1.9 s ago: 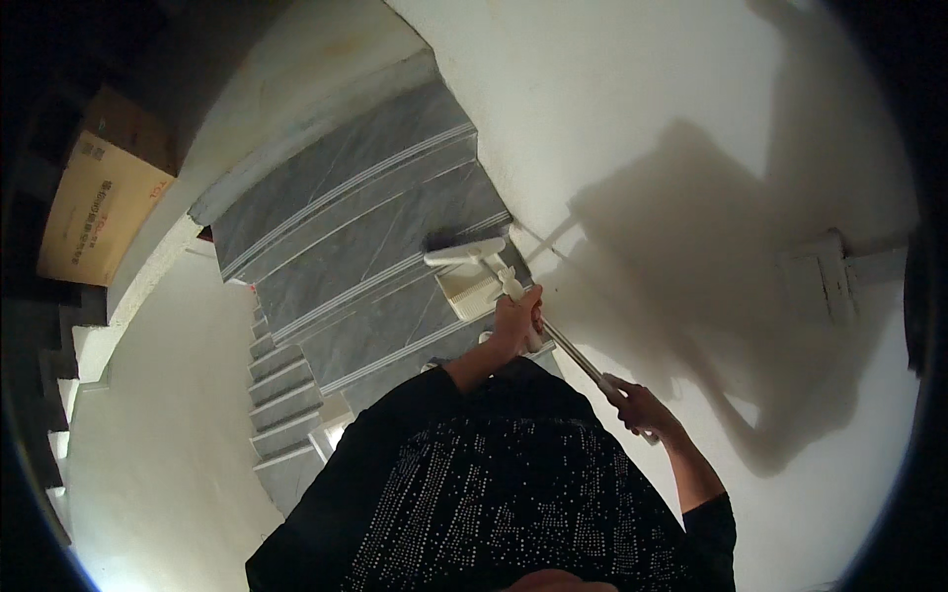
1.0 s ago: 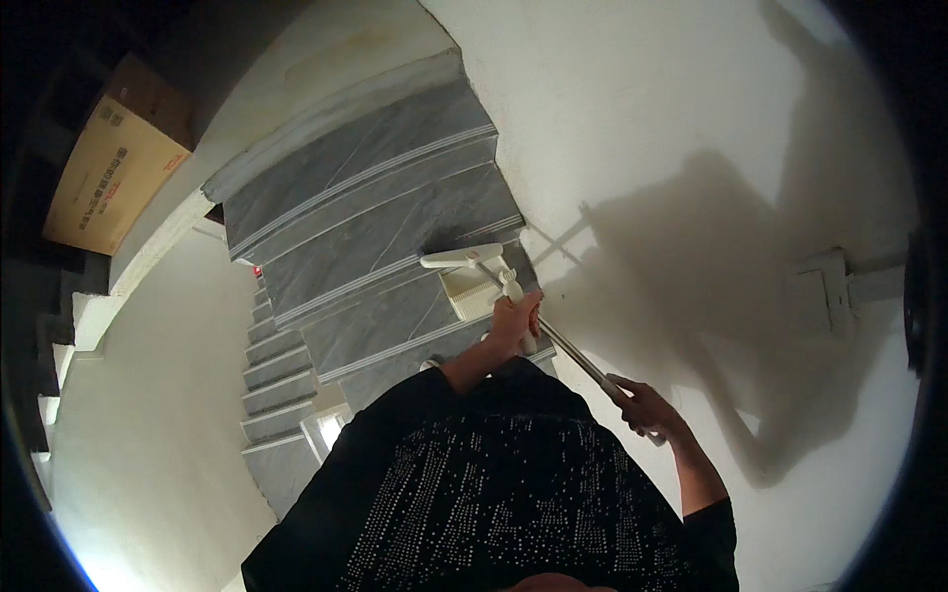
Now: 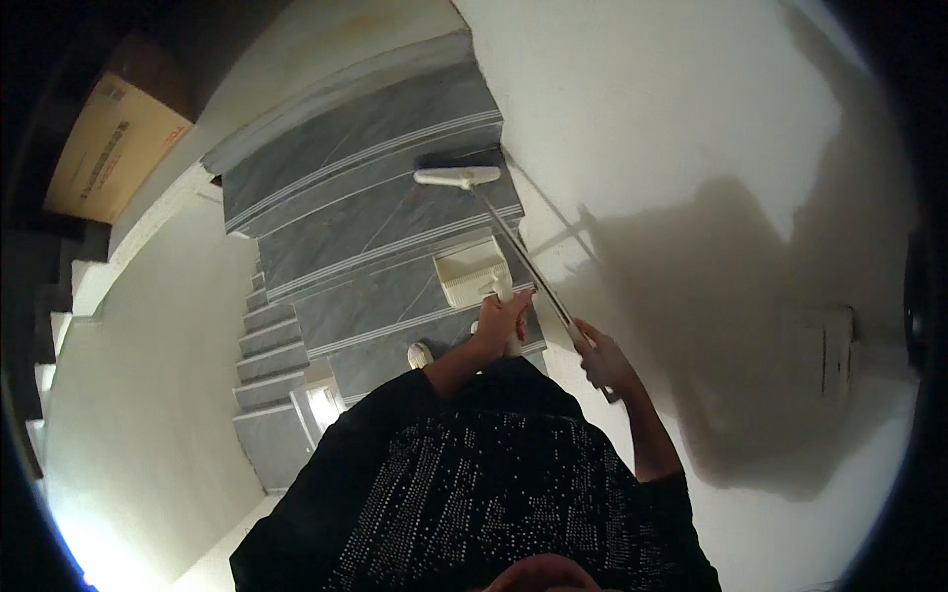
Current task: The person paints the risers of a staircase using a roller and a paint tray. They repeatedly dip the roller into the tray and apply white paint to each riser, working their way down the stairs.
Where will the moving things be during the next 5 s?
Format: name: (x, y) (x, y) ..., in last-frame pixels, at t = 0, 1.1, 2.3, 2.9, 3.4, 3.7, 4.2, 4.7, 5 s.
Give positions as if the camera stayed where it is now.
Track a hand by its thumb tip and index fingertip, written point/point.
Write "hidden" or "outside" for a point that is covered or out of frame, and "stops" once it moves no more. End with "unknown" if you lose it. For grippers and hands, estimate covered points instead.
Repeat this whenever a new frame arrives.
white broom with metal handle: (462, 178) (448, 202) (373, 269) (346, 270) (300, 238) (300, 289) (257, 270) (242, 327) (225, 289)
cream long-handled dustpan: (471, 272) (439, 286) (381, 306) (327, 328) (314, 337) (302, 340) (274, 354) (262, 358) (257, 361)
left hand: (529, 292)/(523, 310) (498, 300)/(490, 317) (416, 331)/(415, 337) (365, 353)/(362, 345) (332, 363)/(331, 368) (314, 364)/(318, 370) (281, 375)/(284, 384) (252, 374)/(245, 366) (238, 368)/(237, 370)
right hand: (578, 339)/(577, 325) (560, 348)/(561, 331) (561, 374)/(560, 357) (511, 354)/(513, 334) (441, 323)/(443, 300) (456, 349)/(453, 327) (369, 317)/(371, 293) (364, 338)/(364, 314) (310, 329)/(312, 303)

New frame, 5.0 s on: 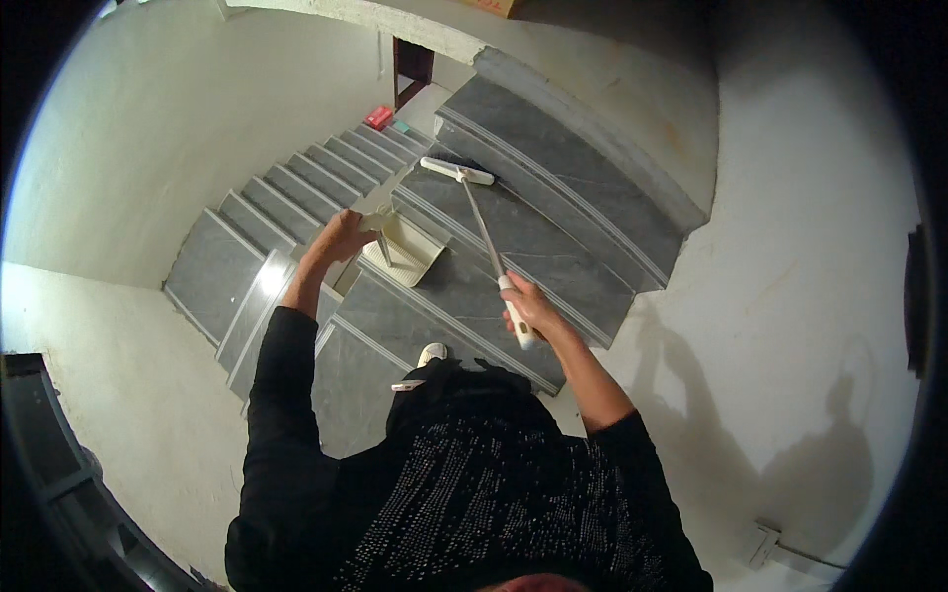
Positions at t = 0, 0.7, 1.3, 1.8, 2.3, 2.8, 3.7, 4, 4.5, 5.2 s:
white broom with metal handle: (459, 173) (458, 162) (414, 208) (439, 200) (507, 197) (486, 253) (469, 239) (476, 180) (441, 203) (431, 207)
cream long-handled dustpan: (403, 249) (398, 240) (392, 245) (404, 248) (429, 258) (446, 277) (434, 268) (420, 255) (407, 251) (403, 250)
left hand: (379, 233)/(369, 230) (369, 221)/(358, 222) (366, 226)/(356, 224) (376, 225)/(366, 226) (403, 255)/(392, 250) (410, 264)/(401, 254) (395, 252)/(382, 251) (389, 241)/(378, 236) (374, 234)/(362, 235) (377, 231)/(364, 234)
right hand: (502, 295)/(506, 273) (493, 273)/(489, 258) (536, 335)/(529, 311) (504, 336)/(504, 311) (557, 344)/(557, 320) (599, 396)/(588, 370) (586, 369)/(573, 342) (511, 304)/(511, 280) (538, 340)/(532, 314) (522, 336)/(519, 311)

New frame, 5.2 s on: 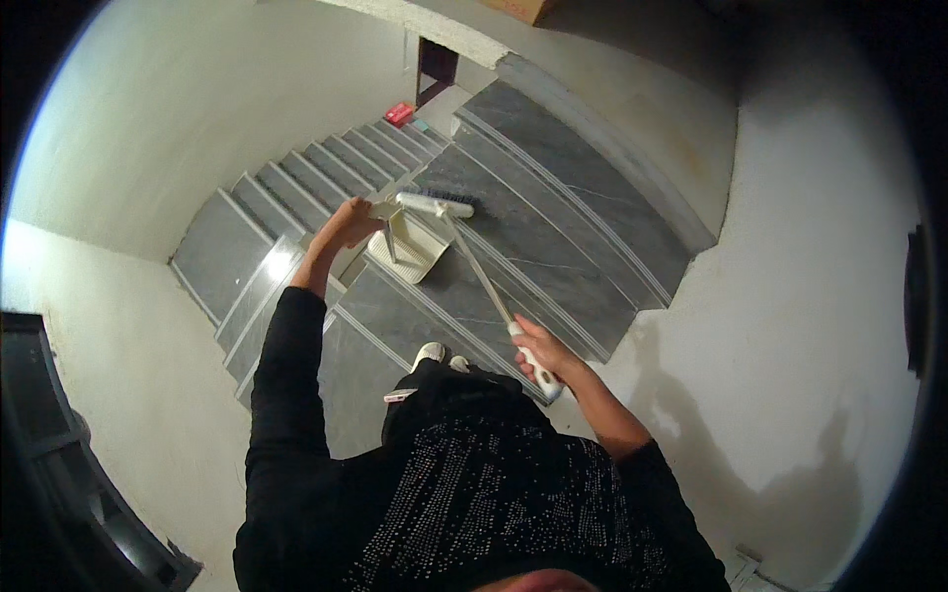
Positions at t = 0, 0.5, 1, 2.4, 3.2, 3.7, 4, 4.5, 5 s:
white broom with metal handle: (438, 206) (445, 162) (415, 228) (450, 189) (490, 242) (483, 194) (494, 205) (511, 280) (536, 223)
cream long-handled dustpan: (407, 246) (410, 245) (423, 256) (456, 278) (461, 281) (478, 295) (472, 293) (493, 301) (511, 317)
left hand: (383, 225)/(370, 227) (388, 228)/(377, 228) (401, 245)/(386, 245) (435, 289)/(420, 289) (452, 305)/(438, 306) (480, 329)/(469, 327) (480, 334)/(477, 332) (500, 354)/(497, 342) (523, 368)/(513, 362)
right hand: (517, 343)/(517, 317) (486, 280)/(489, 260) (528, 374)/(523, 345) (545, 351)/(542, 328) (546, 409)/(545, 395) (553, 361)/(556, 338) (565, 355)/(567, 338) (543, 468)/(548, 453) (580, 384)/(581, 366)

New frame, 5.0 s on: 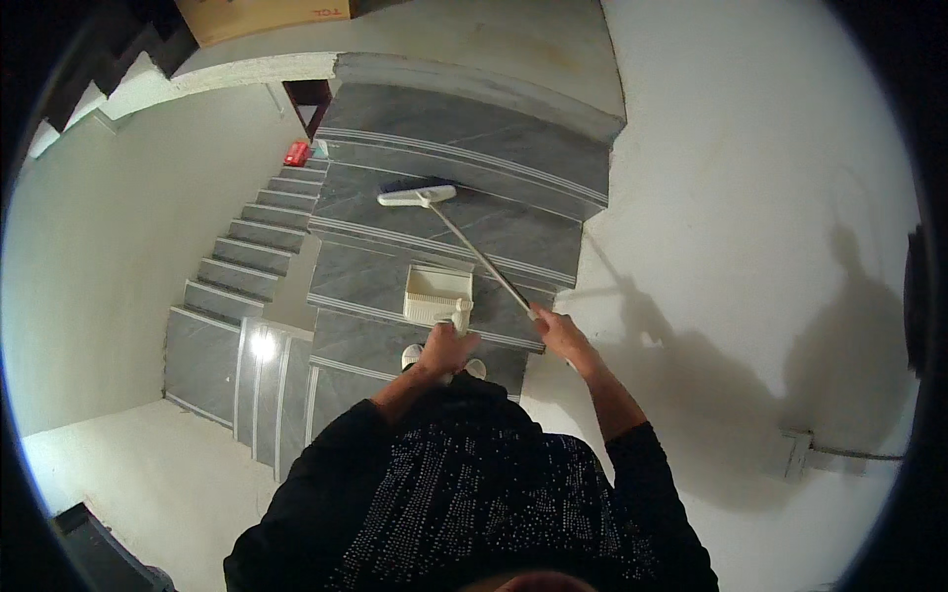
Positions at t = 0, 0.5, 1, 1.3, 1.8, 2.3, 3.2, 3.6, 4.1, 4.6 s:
white broom with metal handle: (421, 197) (472, 258) (469, 201) (492, 238) (513, 255) (527, 243) (574, 240) (559, 278) (582, 242) (568, 285)
cream long-handled dustpan: (438, 295) (455, 301) (491, 304) (492, 303) (507, 306) (525, 308) (553, 311) (551, 314) (570, 319) (564, 321)
left hand: (473, 337)/(464, 335) (493, 338)/(484, 349) (525, 342)/(518, 350) (533, 348)/(527, 359) (561, 350)/(550, 360) (572, 353)/(560, 362) (597, 358)/(587, 368) (598, 355)/(589, 366) (612, 358)/(603, 368) (618, 358)/(610, 368)
right hand: (540, 324)/(534, 306) (572, 410)/(570, 394) (572, 350)/(570, 332) (577, 392)/(578, 376) (605, 431)/(604, 417) (587, 405)/(589, 390) (607, 395)/(611, 381) (595, 443)/(594, 434) (607, 393)/(609, 381) (609, 456)/(607, 448)

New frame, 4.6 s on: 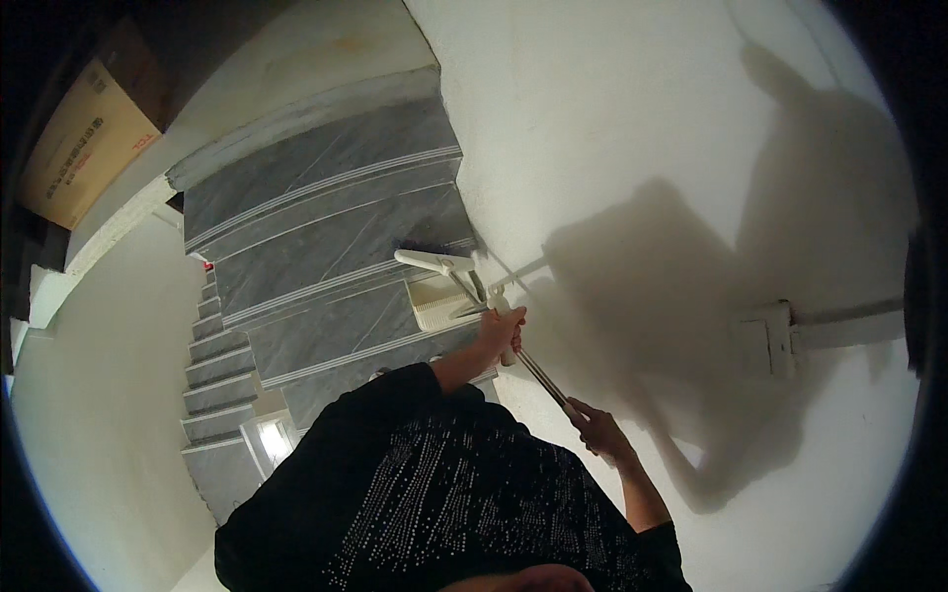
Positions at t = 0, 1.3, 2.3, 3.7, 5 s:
white broom with metal handle: (438, 262) (428, 266) (416, 276) (346, 257) (294, 305)
cream long-handled dustpan: (446, 302) (432, 305) (425, 308) (348, 331) (295, 356)
left hand: (524, 309)/(520, 323) (510, 306)/(506, 322) (498, 309)/(494, 323) (391, 351)/(386, 362) (316, 368)/(316, 381)
right hand: (568, 411)/(569, 400) (561, 401)/(562, 391) (569, 412)/(569, 402) (486, 375)/(480, 354) (471, 384)/(476, 365)

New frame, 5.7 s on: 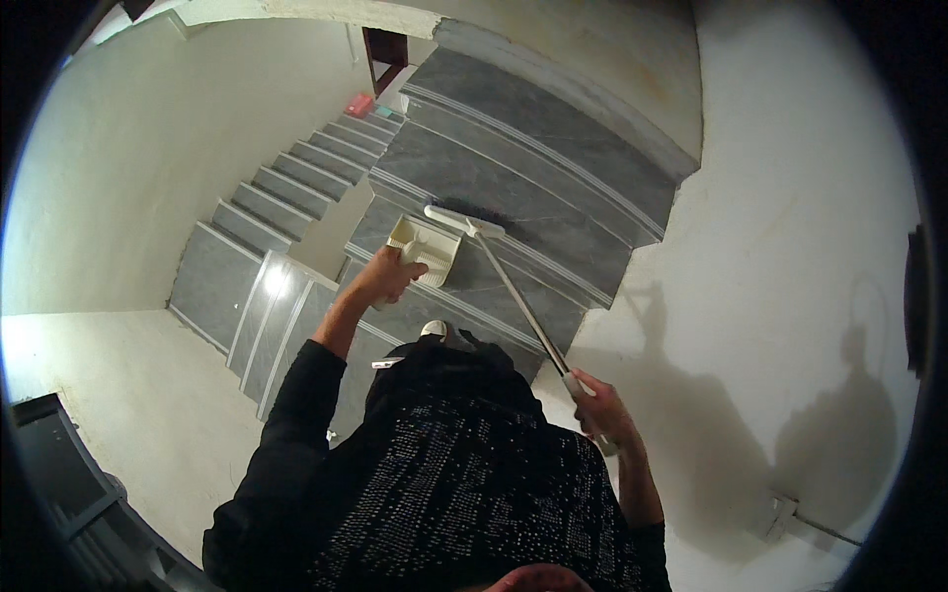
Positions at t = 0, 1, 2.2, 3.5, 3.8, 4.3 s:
white broom with metal handle: (468, 223) (414, 169) (403, 175) (404, 143) (397, 185) (440, 156)
cream long-handled dustpan: (422, 250) (387, 241) (379, 235) (381, 233) (381, 235) (396, 239)
left hand: (426, 266)/(412, 278) (365, 233)/(357, 232) (347, 213)/(339, 211) (343, 211)/(334, 214) (344, 215)/(333, 218) (374, 237)/(365, 230)
right hand: (571, 389)/(569, 373) (549, 328)/(550, 295) (500, 295)/(498, 269) (505, 271)/(504, 247) (511, 309)/(508, 285) (531, 300)/(529, 275)

